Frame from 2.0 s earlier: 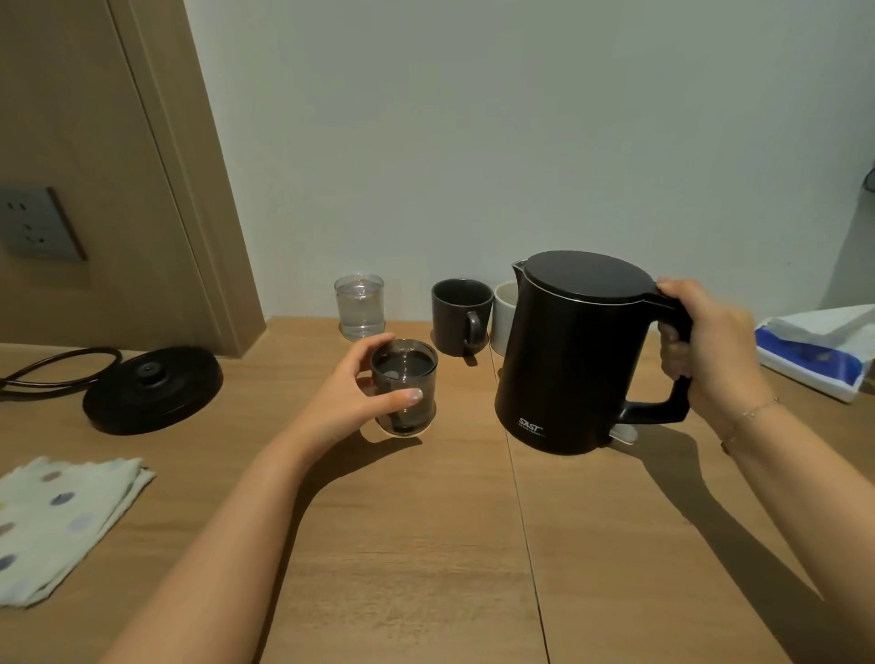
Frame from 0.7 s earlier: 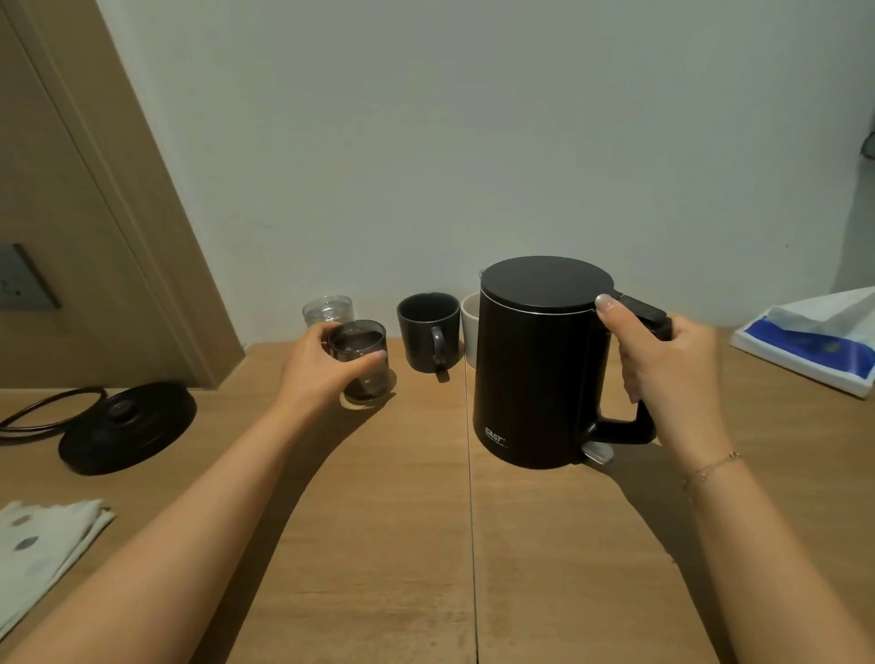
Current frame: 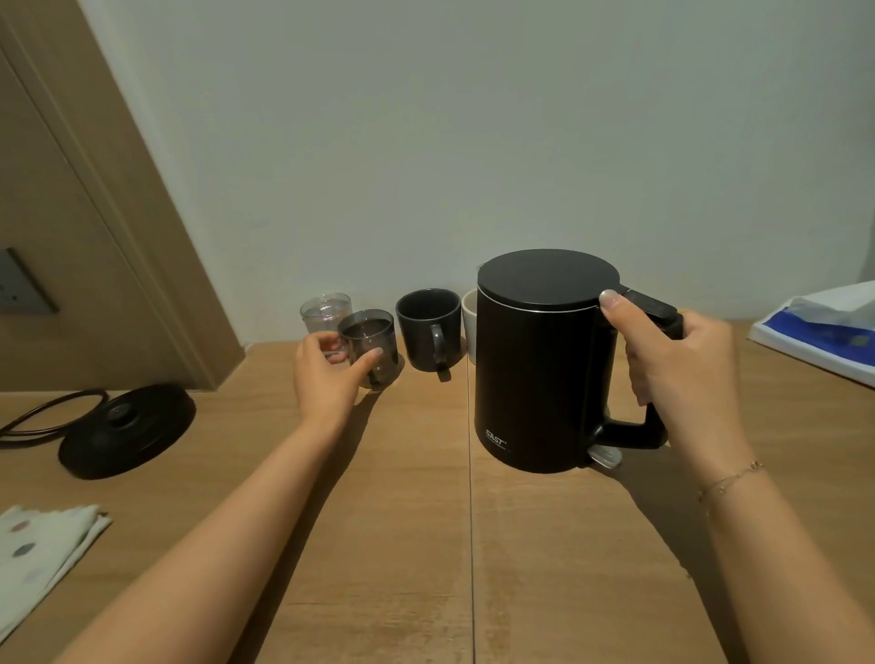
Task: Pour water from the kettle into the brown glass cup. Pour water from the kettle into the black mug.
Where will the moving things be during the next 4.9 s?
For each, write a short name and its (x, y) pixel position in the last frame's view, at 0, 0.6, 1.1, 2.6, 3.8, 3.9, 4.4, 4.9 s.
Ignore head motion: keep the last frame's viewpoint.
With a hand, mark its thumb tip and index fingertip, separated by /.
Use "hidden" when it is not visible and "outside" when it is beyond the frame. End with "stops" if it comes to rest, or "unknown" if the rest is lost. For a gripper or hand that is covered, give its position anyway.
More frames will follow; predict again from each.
black electric kettle: (545, 363) (546, 360) (546, 360) (525, 368) (424, 338) (419, 339) stops
brown glass cup: (370, 348) (376, 328) (380, 324) (372, 316) stops
black mug: (429, 329) (429, 329) (429, 329) (372, 380) (346, 392) (345, 391) stops
left hand: (377, 349)/(337, 333) (375, 329)/(351, 320) (375, 331)/(355, 316) (324, 369)/(318, 402) (288, 378)/(280, 408) (287, 378)/(279, 408) (288, 378)/(279, 406) (285, 380)/(272, 410)
right hand: (610, 292)/(624, 353) (610, 293)/(630, 358) (611, 294)/(632, 358) (596, 267)/(629, 325) (392, 240)/(446, 238) (383, 242)/(435, 238) stops

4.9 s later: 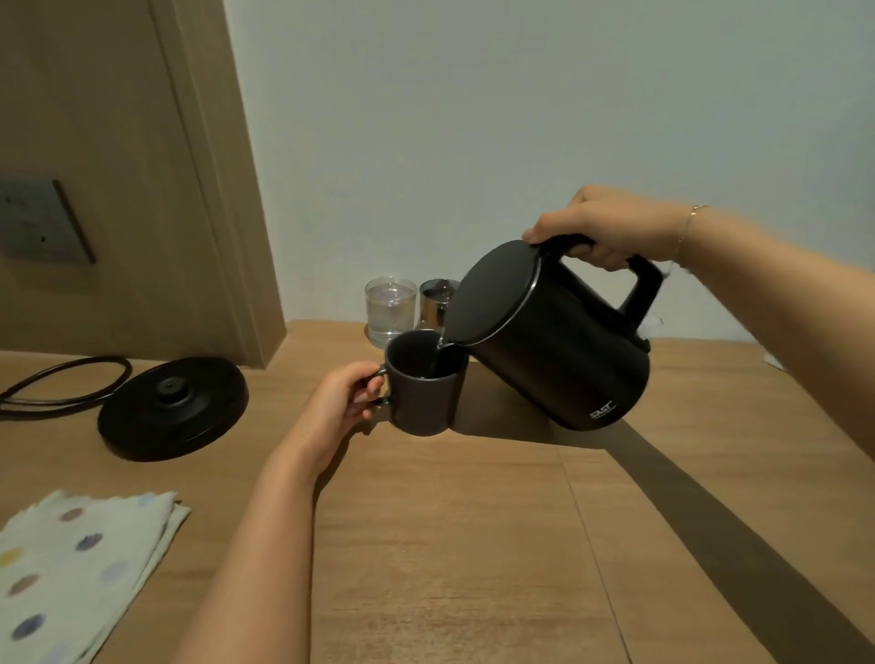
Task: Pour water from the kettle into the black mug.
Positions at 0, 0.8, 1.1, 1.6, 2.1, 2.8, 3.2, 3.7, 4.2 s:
black electric kettle: (548, 337) (559, 334) (570, 334) (586, 322) (589, 314) (587, 304) (584, 302) (586, 301) (587, 293)
right hand: (521, 240)/(588, 243) (517, 245)/(566, 256) (531, 223)/(599, 230) (533, 210)/(600, 218) (532, 203)/(598, 209) (521, 195)/(587, 201) (521, 194)/(585, 198) (524, 191)/(590, 196) (530, 176)/(597, 185)

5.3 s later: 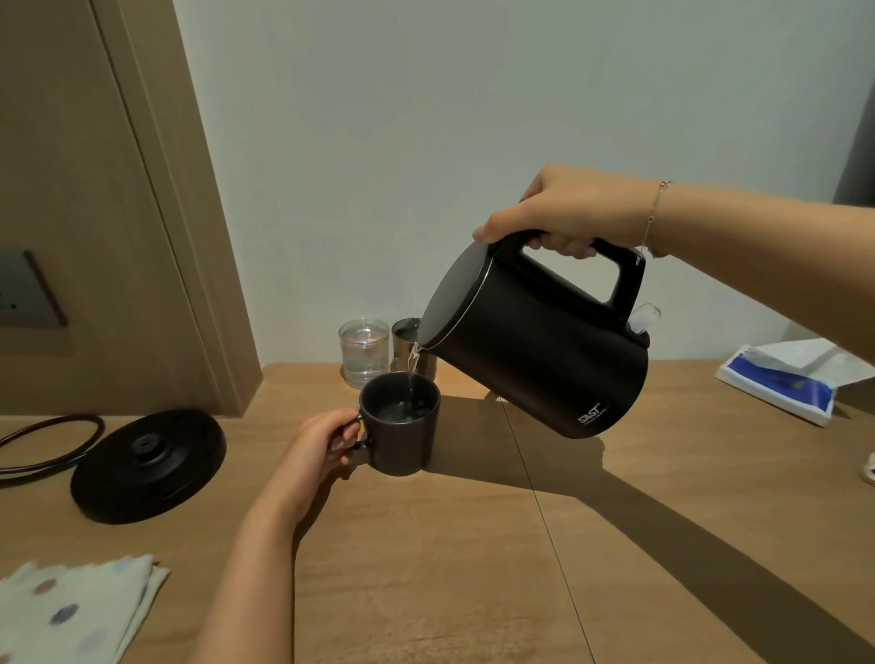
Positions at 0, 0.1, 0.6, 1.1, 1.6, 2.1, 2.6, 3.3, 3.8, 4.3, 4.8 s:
black electric kettle: (536, 337) (535, 336) (534, 334) (535, 339) (534, 341) (533, 341) (533, 341) (531, 353) (515, 378) (571, 391) (615, 405)
black mug: (399, 423) (399, 423) (399, 423) (400, 423) (400, 423) (400, 423) (399, 423) (400, 423) (400, 423) (400, 423) (418, 424)
left hand: (357, 411)/(351, 443) (356, 411)/(350, 442) (356, 412)/(350, 444) (355, 411)/(351, 441) (356, 412)/(356, 441) (355, 413)/(351, 442) (356, 413)/(352, 442) (356, 412)/(351, 441) (355, 414)/(356, 442) (355, 412)/(353, 447) (382, 425)/(384, 453)
right hand: (472, 240)/(533, 243) (471, 237)/(532, 240) (471, 233)/(531, 236) (469, 242)/(531, 244) (467, 243)/(526, 246) (464, 243)/(525, 244) (462, 245)/(521, 249) (463, 257)/(526, 258) (519, 269)/(566, 295) (641, 304)/(648, 351) (707, 342)/(702, 391)

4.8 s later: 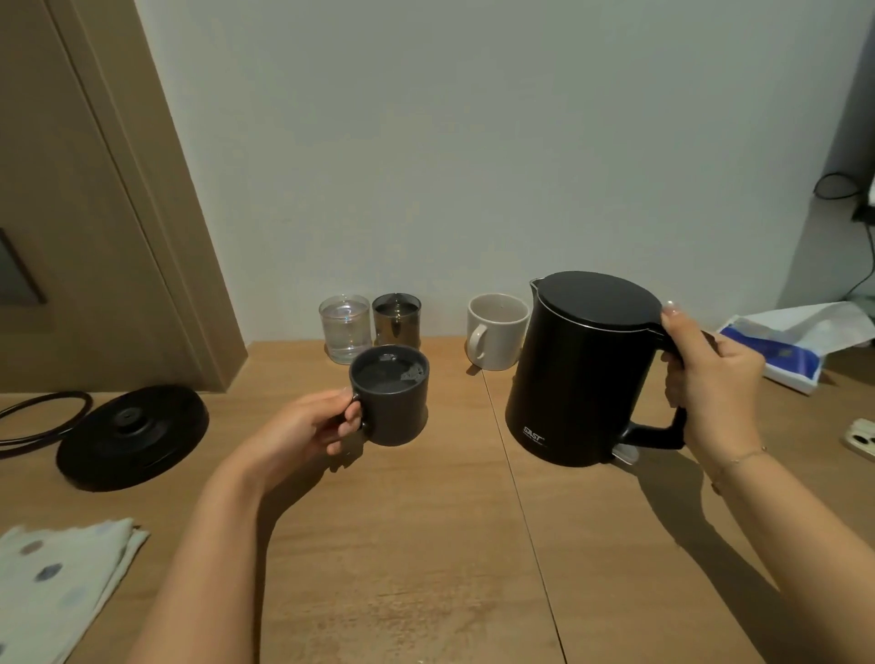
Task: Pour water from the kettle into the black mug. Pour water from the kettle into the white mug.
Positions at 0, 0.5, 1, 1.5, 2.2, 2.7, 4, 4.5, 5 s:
black electric kettle: (582, 371) (585, 370) (593, 369) (594, 366) (596, 365) (625, 365) (625, 370) (582, 362) (531, 349)
black mug: (391, 394) (400, 393) (437, 366) (447, 339) (453, 323) (444, 326) stops
white mug: (496, 331) (496, 331) (496, 331) (496, 331) (496, 331) (496, 331) (436, 375) (389, 401) (395, 407)
left hand: (355, 395)/(357, 422) (366, 401)/(373, 427) (410, 369)/(422, 395) (429, 342)/(445, 363) (447, 328)/(458, 342) (508, 341)/(487, 325) (408, 373)/(408, 397) (345, 386)/(334, 417) (345, 393)/(334, 426)
right hand: (673, 304)/(667, 354) (667, 317)/(679, 384) (672, 317)/(681, 378) (676, 316)/(682, 381) (675, 317)/(681, 380) (715, 313)/(712, 371) (718, 309)/(733, 371) (659, 278)/(693, 323) (565, 249)/(608, 277)

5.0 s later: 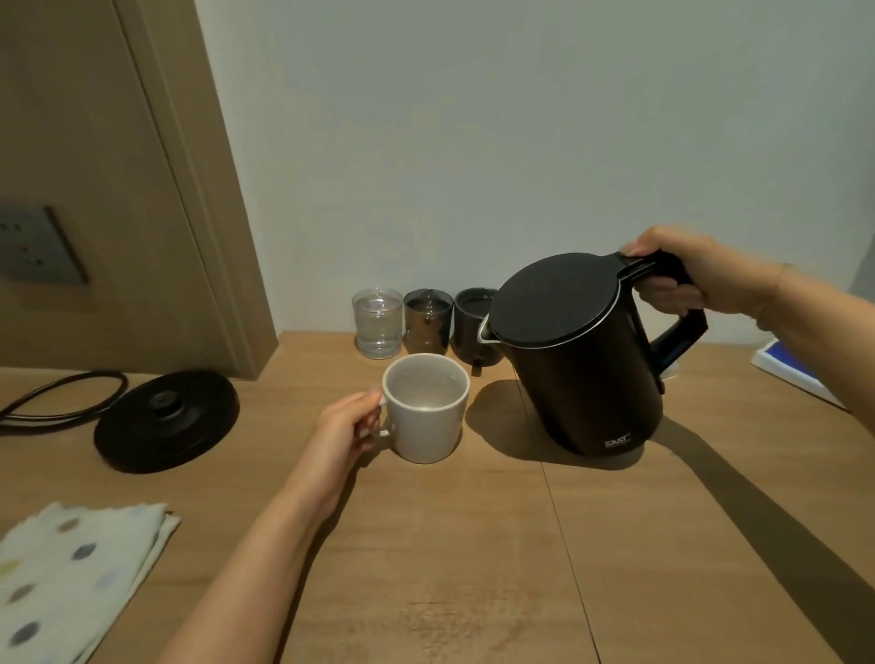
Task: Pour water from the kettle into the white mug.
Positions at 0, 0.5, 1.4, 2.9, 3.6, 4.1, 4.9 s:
black electric kettle: (578, 356) (552, 350) (542, 349) (571, 312) stops
right hand: (624, 252)/(669, 283) (555, 242)/(613, 259) (547, 258)/(540, 255) (530, 225)/(592, 219) (537, 200)/(597, 203) (533, 204)/(605, 200) (532, 204)/(602, 207)

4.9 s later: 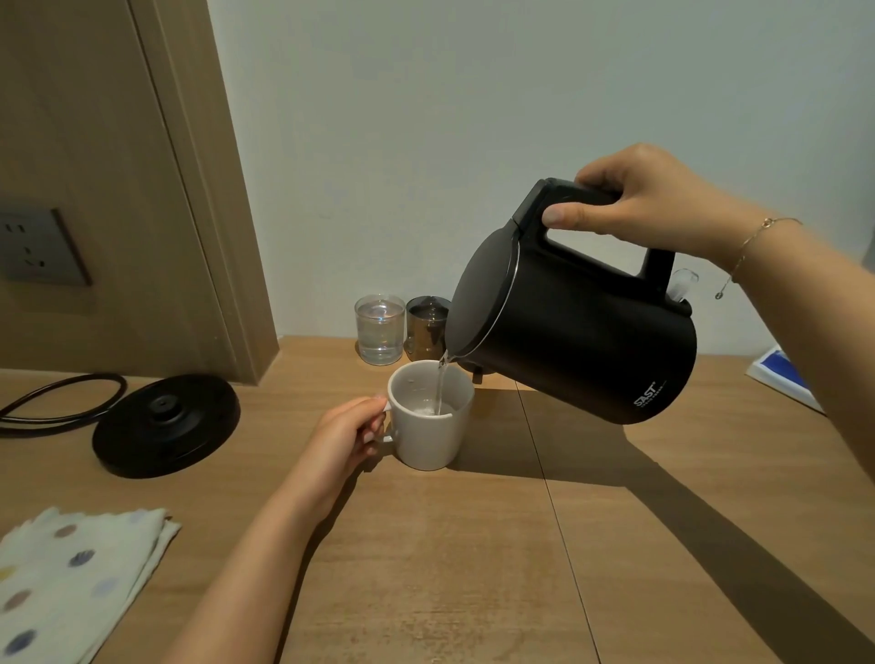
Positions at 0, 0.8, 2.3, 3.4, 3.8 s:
black electric kettle: (573, 320) (573, 315) (581, 303) (591, 285) (590, 288)
right hand: (541, 215)/(608, 220) (542, 209)/(595, 221) (554, 189)/(601, 205) (555, 166)/(606, 185) (553, 170)/(603, 186)

